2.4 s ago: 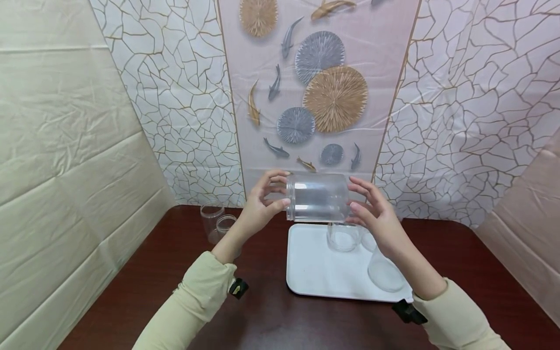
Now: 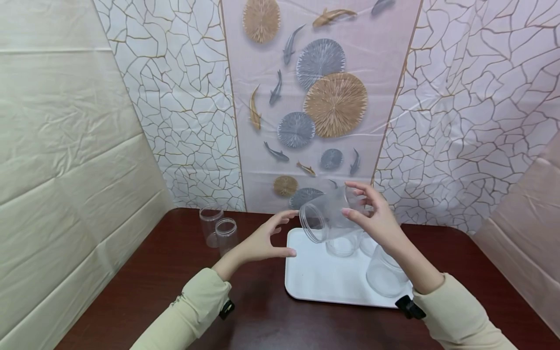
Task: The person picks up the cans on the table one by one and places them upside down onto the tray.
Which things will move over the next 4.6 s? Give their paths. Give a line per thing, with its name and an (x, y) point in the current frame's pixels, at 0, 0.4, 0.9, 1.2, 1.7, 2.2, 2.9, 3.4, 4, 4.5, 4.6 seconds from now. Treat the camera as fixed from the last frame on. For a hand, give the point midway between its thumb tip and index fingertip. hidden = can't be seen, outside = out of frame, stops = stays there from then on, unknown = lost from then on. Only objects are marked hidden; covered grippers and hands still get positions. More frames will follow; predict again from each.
wide clear plastic can: (333, 214) (336, 216) (339, 220) (340, 221) (340, 225) (340, 229) (341, 234) (343, 242) (346, 254) (348, 260) (348, 261)
left hand: (302, 230) (303, 244) (302, 254) (302, 259) (299, 264) (298, 265) (297, 267) unknown
right hand: (348, 195) (347, 198) (347, 200) (346, 202) (344, 207) (342, 212) (340, 218) (340, 225) (342, 237) (341, 244) (341, 245)

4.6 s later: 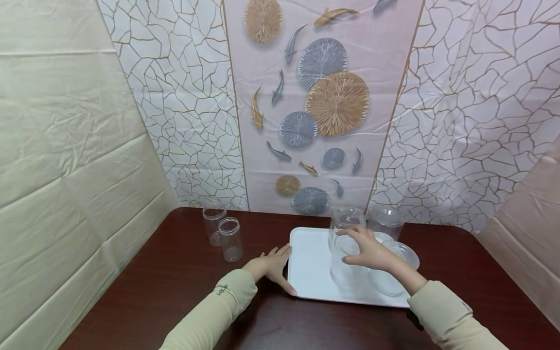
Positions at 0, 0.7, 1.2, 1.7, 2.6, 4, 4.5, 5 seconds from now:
right hand: (344, 245) (344, 250) (344, 252) (344, 251) (357, 228) unknown

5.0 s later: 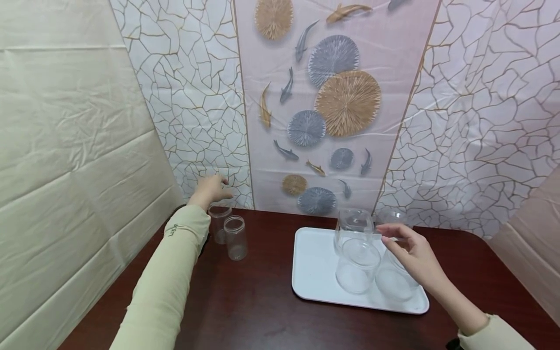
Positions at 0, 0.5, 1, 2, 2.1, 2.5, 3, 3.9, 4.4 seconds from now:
tall clear plastic can: (220, 225) (221, 225) (222, 225) (240, 196) (243, 193) (257, 181) (278, 170) (326, 162) (334, 178)
left hand: (236, 188) (237, 198) (236, 205) (244, 184) (245, 182) (256, 170) (270, 161) (294, 151) (306, 164)
right hand: (384, 231) (384, 233) (383, 233) (381, 225) (380, 223) (380, 216) (382, 202) (370, 178) (373, 172)

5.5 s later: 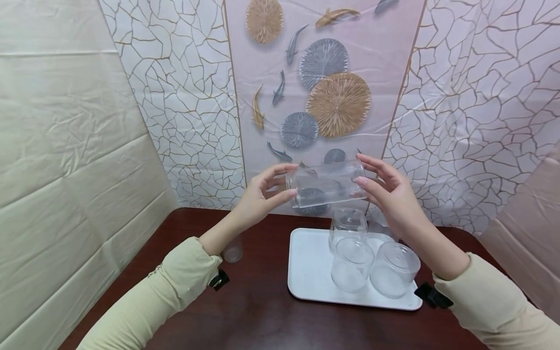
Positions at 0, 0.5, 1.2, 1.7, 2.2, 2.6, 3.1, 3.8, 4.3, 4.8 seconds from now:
tall clear plastic can: (326, 185) (328, 199) (332, 202) (329, 204) (325, 208) (320, 211) (319, 215) (310, 216) (306, 217) (307, 221)
left hand: (301, 179) (292, 201) (303, 240) (305, 254) (301, 264) (300, 266) unknown
right hand: (359, 167) (353, 172) (346, 179) (338, 182) (329, 187) (324, 192) (320, 195) (309, 197) (302, 202) (303, 208)

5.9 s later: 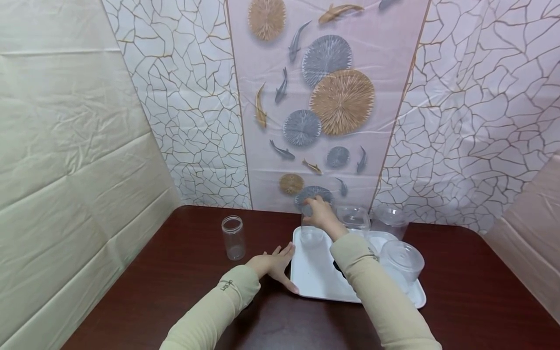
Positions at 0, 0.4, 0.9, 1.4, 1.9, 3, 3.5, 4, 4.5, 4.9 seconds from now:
right hand: (309, 211) (308, 211) (306, 209) (305, 207) (309, 202) (349, 204) (374, 217) (390, 216) (388, 224) (381, 225)

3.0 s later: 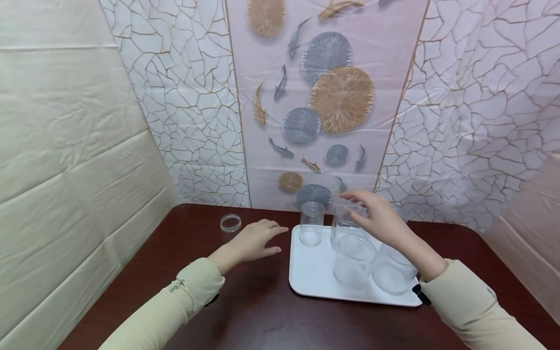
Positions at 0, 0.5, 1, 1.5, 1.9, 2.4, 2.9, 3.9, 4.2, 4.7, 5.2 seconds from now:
small narrow clear plastic can: (232, 233) (232, 233) (232, 233) (232, 233) (232, 233) (233, 237) (235, 231) (264, 214) (274, 207) (295, 190) (308, 169)
left hand: (290, 238) (271, 230) (252, 213) (251, 215) (249, 220) (244, 222) (244, 217) (266, 201) (274, 195) (288, 180) (289, 163)
right hand: (348, 202) (373, 215) (390, 214) (387, 222) (381, 224) (379, 224) (380, 222) (383, 214) (380, 210) (373, 205) (367, 193)

